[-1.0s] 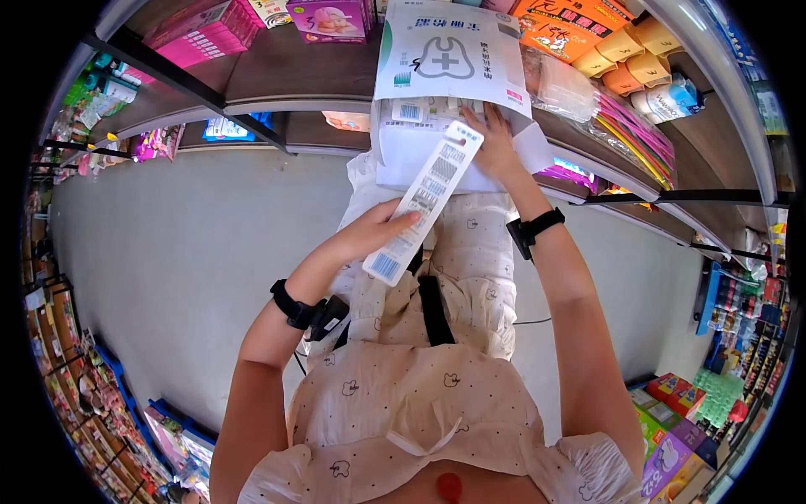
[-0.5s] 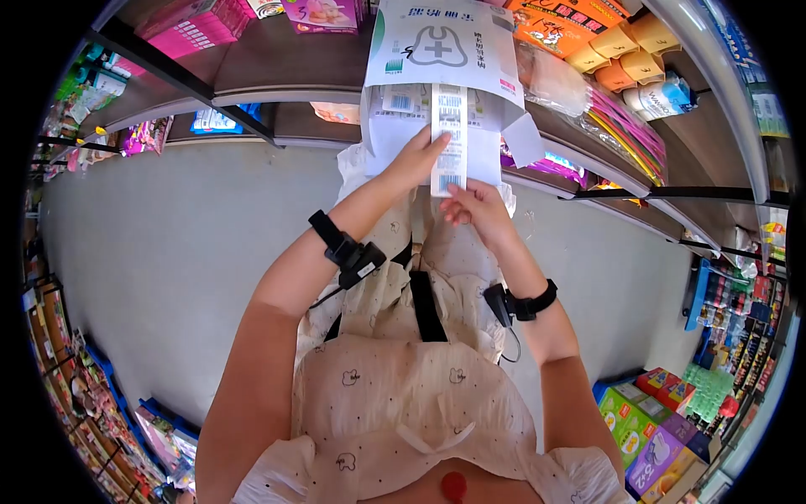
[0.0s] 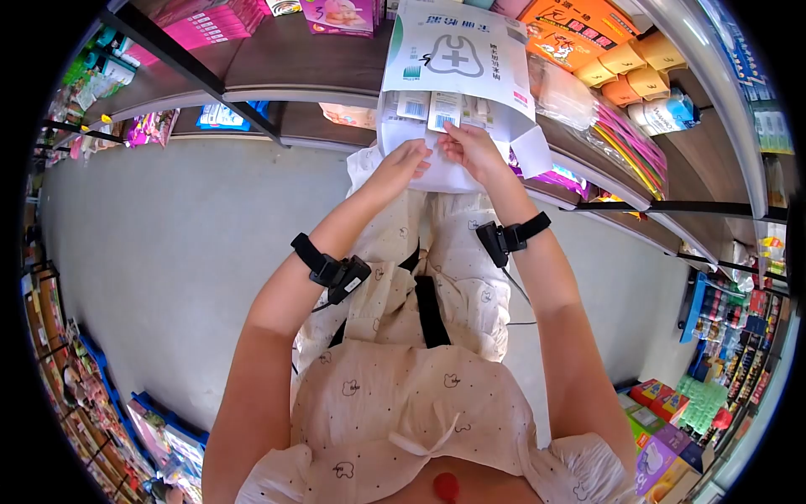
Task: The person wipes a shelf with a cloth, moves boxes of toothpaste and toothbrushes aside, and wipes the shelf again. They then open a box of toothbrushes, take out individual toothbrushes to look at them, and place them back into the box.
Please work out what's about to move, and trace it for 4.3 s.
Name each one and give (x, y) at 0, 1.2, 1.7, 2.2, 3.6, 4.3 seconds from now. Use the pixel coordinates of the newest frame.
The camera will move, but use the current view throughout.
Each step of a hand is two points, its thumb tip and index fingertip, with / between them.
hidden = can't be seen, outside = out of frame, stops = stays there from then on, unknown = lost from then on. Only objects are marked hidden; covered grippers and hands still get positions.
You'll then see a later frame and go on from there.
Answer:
toothbrush in white blister pack: hidden outside (724, 255) (499, 214) (474, 116) hidden
left hand: (422, 140)/(428, 142) (471, 166)/(474, 168) (501, 168)/(516, 177) (495, 239)/(500, 226) (451, 143)/(458, 143) (489, 134)/(492, 108)

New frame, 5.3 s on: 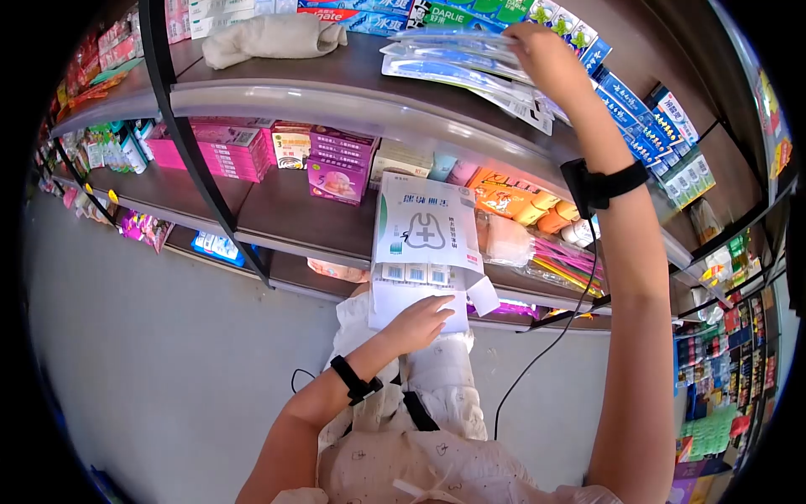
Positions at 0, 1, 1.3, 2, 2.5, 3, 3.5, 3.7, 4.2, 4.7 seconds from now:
toothbrush in white blister pack: (456, 40) (445, 340) (465, 313) (466, 295) (460, 275) stops
left hand: (442, 322)/(453, 309) (436, 348)/(439, 348) (460, 311)/(464, 308) (457, 299)/(458, 298) (437, 294)/(440, 274) (442, 292)/(451, 265) (453, 306)/(461, 274) (456, 318)/(463, 288) (434, 318)/(444, 300) (390, 288)/(401, 287)
right hand: (514, 43)/(509, 29) (462, 339)/(471, 310) (462, 351)/(446, 357) (469, 317)/(460, 325) (459, 280)/(453, 286) (453, 287)/(449, 289) (543, 251)/(535, 241) (556, 137)/(553, 121) (486, 93)/(487, 74) (590, 163)/(616, 118)

